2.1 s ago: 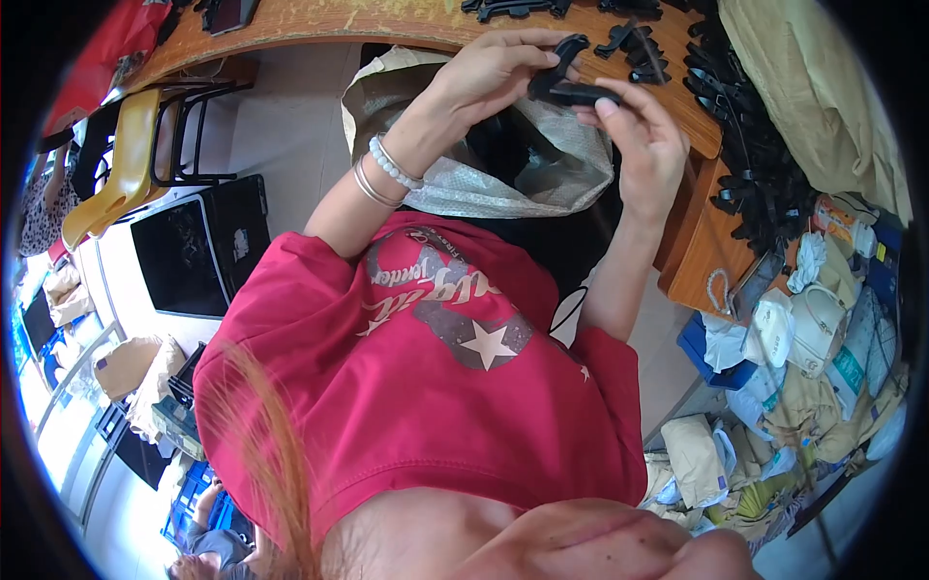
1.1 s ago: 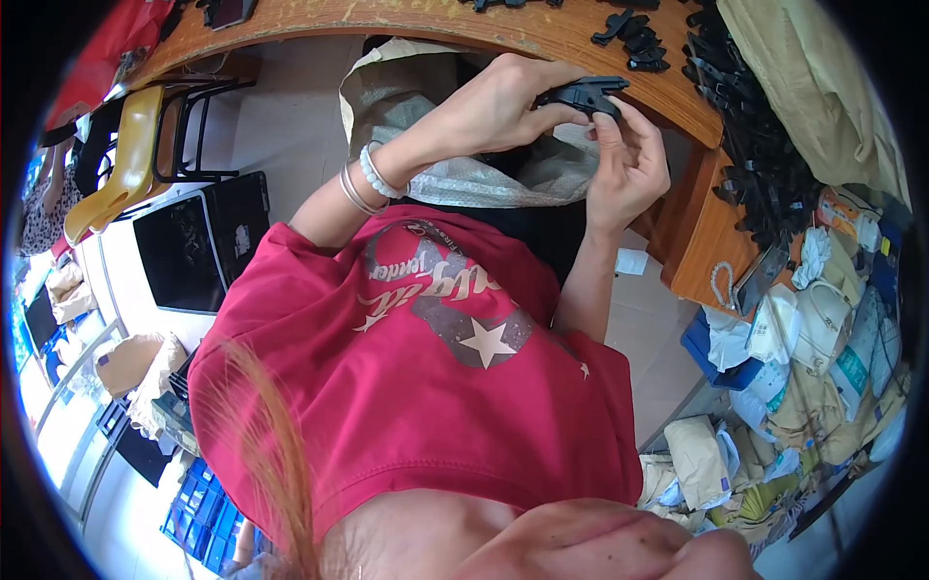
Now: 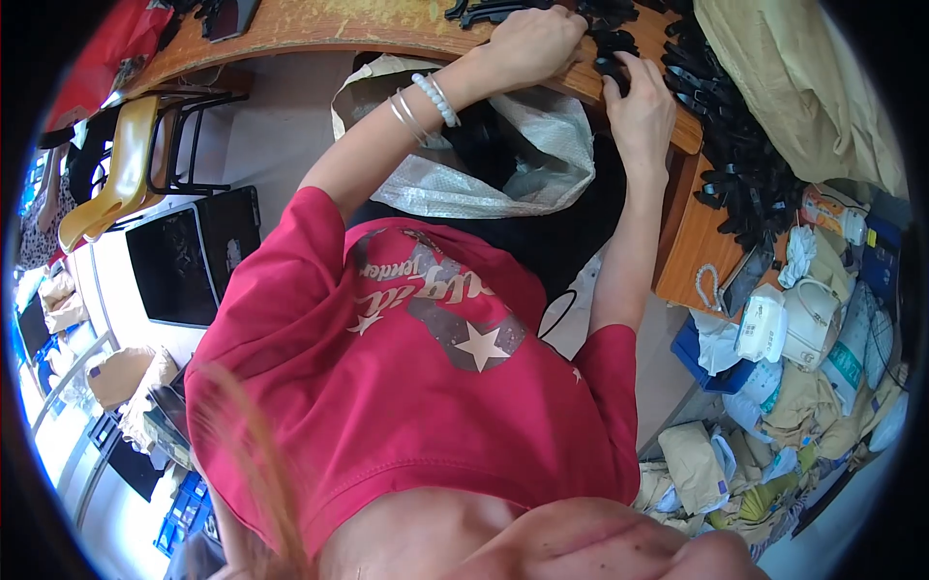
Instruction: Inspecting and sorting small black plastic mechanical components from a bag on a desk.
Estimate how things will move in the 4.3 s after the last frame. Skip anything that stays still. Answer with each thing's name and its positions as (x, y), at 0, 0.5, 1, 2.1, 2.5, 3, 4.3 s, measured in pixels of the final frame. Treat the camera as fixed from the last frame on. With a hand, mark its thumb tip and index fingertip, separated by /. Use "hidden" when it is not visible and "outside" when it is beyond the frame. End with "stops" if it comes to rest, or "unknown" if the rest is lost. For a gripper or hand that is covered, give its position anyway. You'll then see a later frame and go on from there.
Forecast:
long black plastic clip part: hidden (590, 74) (535, 106) hidden hidden hidden hidden
short black plastic clip lever: (611, 68) (593, 91) (561, 113) hidden hidden hidden hidden
long black plastic clip part: hidden hidden hidden (552, 68) (556, 74) (560, 93) hidden
short black plastic clip lever: hidden hidden hidden (579, 89) (567, 96) (561, 107) hidden
left hand: (576, 45)/(567, 27) (589, 107)/(581, 89) (546, 137)/(543, 100) (543, 66)/(554, 67) (550, 64)/(561, 72) (547, 117)/(574, 82) (518, 29)/(516, 48)
right hand: (612, 75)/(622, 57) (603, 100)/(614, 82) (569, 119)/(570, 97) (587, 95)/(598, 70) (572, 109)/(584, 85) (583, 108)/(603, 83) (638, 49)/(649, 50)

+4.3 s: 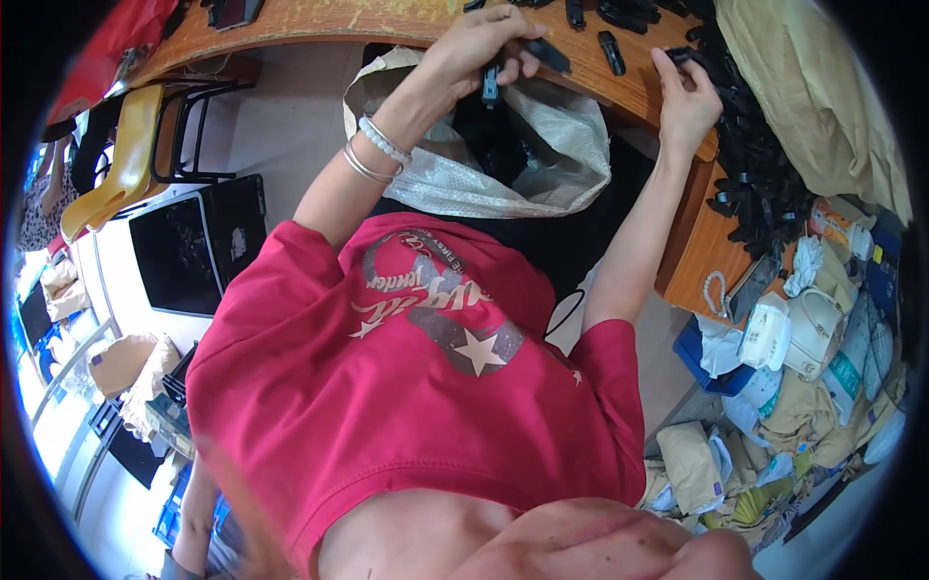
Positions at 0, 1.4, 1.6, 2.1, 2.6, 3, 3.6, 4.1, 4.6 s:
long black plastic clip part: (492, 78) (561, 94) (526, 93) hidden hidden hidden hidden hidden hidden
short black plastic clip lever: (678, 55) (586, 101) (554, 100) hidden hidden hidden hidden hidden hidden
short black plastic clip lever: (611, 52) (611, 52) (611, 52) (612, 53) (606, 73) (589, 84) hidden hidden hidden
long black plastic clip part: hidden hidden hidden hidden (559, 53) (583, 72) hidden hidden hidden
left hand: (537, 28)/(533, 46) (566, 120)/(570, 87) (541, 116)/(540, 86) (578, 5)/outside (560, 36)/(561, 44) (587, 99)/(597, 71) outside/(562, 19) (623, 17)/(625, 7) outside
right hand: (655, 53)/(666, 54) (590, 102)/(608, 84) (577, 98)/(585, 90) (595, 48)/(619, 49) (611, 84)/(610, 60) (589, 94)/(601, 80) (634, 28)/(639, 18) (612, 65)/(621, 56) (612, 71)/(622, 62)

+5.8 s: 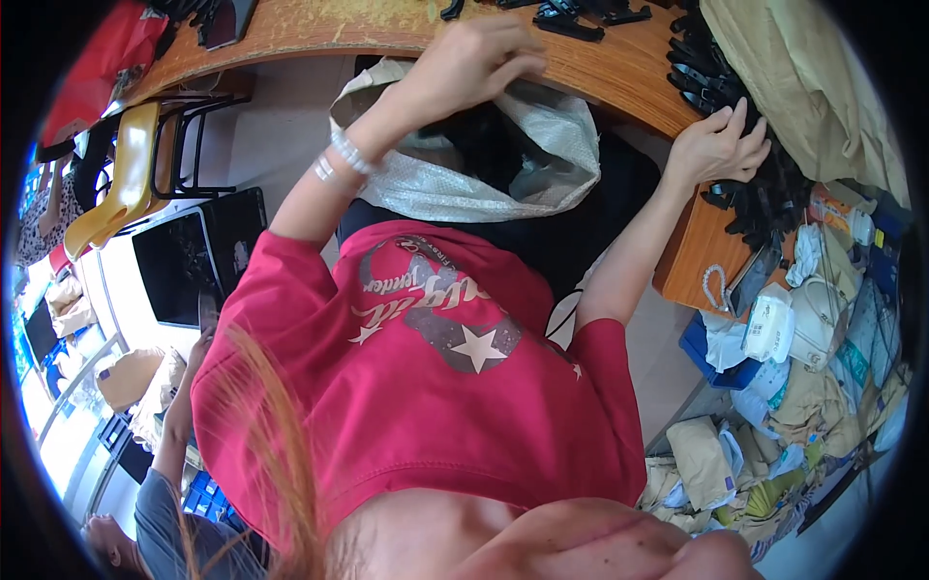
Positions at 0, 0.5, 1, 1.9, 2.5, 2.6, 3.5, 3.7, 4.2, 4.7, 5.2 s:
pile of black plastic parts: (743, 133) (753, 148) (739, 128) (739, 137) (707, 105) (705, 103) (710, 110) (725, 132) (712, 111) (690, 74) (696, 78)
left hand: (540, 76)/(534, 58) (658, 164)/(689, 146) (721, 209)/(747, 199) (715, 160)/(737, 154) (687, 112)/(692, 96) (688, 114)/(699, 99) (709, 199)/(741, 197) (721, 225)/(753, 226) (721, 173)/(726, 172) (697, 143)/(710, 136) (696, 138)/(715, 132)
right hand: (725, 109)/(733, 97) (748, 138)/(764, 121) (769, 194)/(771, 190) (750, 157)/(752, 149) (741, 107)/(743, 101) (742, 108)/(744, 103) (759, 227)/(766, 218) (762, 227)/(767, 221) (752, 186)/(752, 180) (736, 151)/(748, 139) (714, 149)/(728, 146)

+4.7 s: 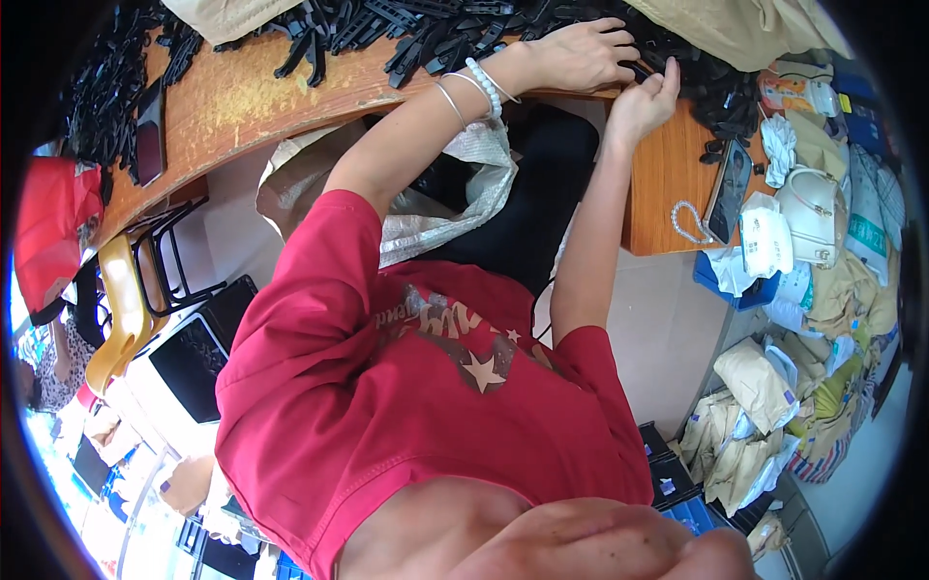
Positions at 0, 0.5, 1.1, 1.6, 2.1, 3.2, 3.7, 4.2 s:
pile of black plastic parts: (573, 22) (575, 25) (531, 29) stops
long black plastic clip part: hidden hidden hidden hidden (393, 102) (433, 138) (415, 135) hidden
short black plastic clip lever: hidden hidden (670, 89) (675, 103) (680, 104) (450, 149) (438, 135) hidden
left hand: (618, 85)/(627, 72) (613, 81)/(629, 67) (430, 4)/outside (349, 3)/outside (382, 89)/(416, 100) (447, 170)/(455, 133) (421, 147)/(428, 119) outside
right hand: (661, 76)/(670, 59) (639, 83)/(652, 74) (663, 96)/(677, 94) (666, 99)/(671, 92) (672, 110)/(684, 106) (453, 155)/(459, 135) (453, 122)/(452, 105) (483, 65)/(470, 47)

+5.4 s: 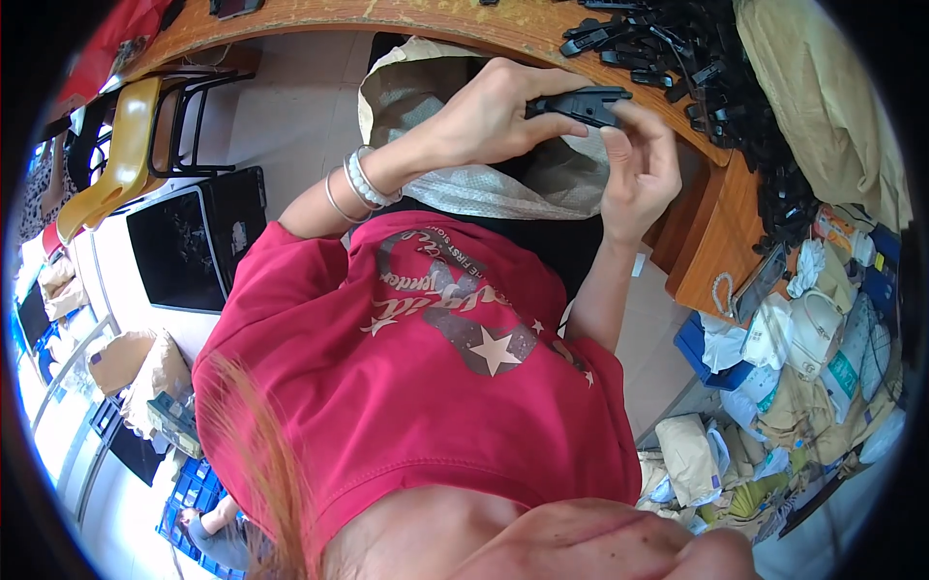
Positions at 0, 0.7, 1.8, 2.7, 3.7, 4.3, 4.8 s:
long black plastic clip part: hidden hidden (531, 73) (567, 72) hidden hidden hidden
short black plastic clip lever: hidden (585, 40) (553, 51) (576, 91) hidden hidden hidden
long black plastic clip part: hidden hidden hidden hidden hidden (556, 52) (588, 71)
short black plastic clip lever: hidden hidden hidden hidden (638, 35) (609, 92) (587, 93)
left hand: (583, 135)/(596, 89) (557, 7)/outside (520, 33)/(541, 39) (552, 98)/(578, 63) (579, 2)/outside (572, 23)/(576, 33) (586, 112)/(602, 69)
right hand: (603, 122)/(615, 100) (595, 52)/(589, 34) (553, 64)/(556, 39) (585, 90)/(620, 55) (629, 42)/(646, 28) (627, 84)/(632, 64) (602, 108)/(616, 88)

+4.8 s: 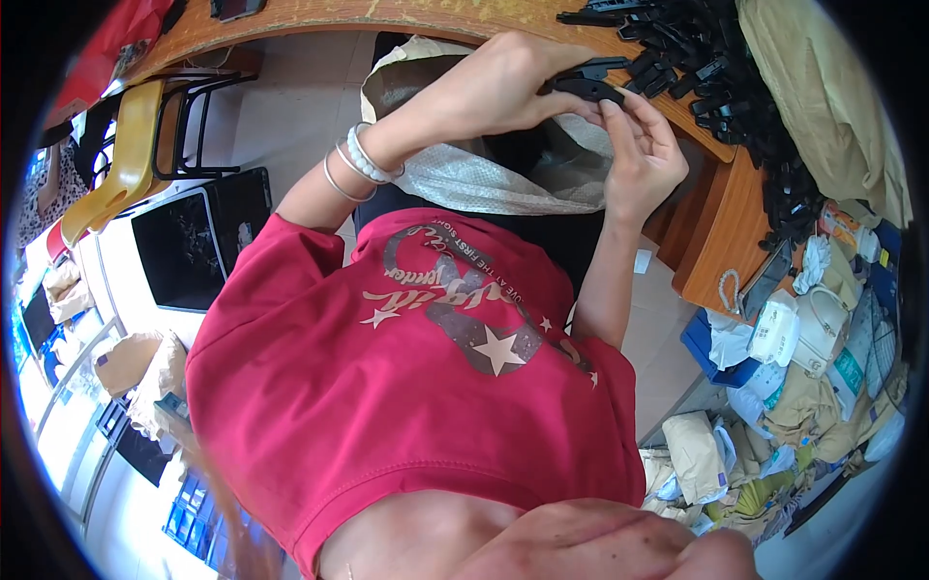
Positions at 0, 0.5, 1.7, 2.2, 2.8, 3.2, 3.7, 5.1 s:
long black plastic clip part: (592, 68) (594, 89) hidden hidden hidden hidden hidden hidden
short black plastic clip lever: hidden hidden (628, 95) (606, 95) hidden hidden hidden hidden
short black plastic clip lever: hidden hidden hidden hidden hidden (601, 54) (618, 69) hidden
left hand: (591, 109)/(606, 66) (568, 114)/(599, 79) (560, 57)/(578, 62) (592, 105)/(601, 85) (584, 60)/(586, 58) (616, 10)/outside (581, 49)/(597, 56) (552, 20)/(540, 2)
right hand: (606, 105)/(621, 85) (594, 112)/(623, 87) (627, 96)/(641, 66) (605, 111)/(615, 91) (607, 87)/(613, 69) (599, 67)/(610, 50) (629, 79)/(633, 56) (628, 48)/(631, 33)

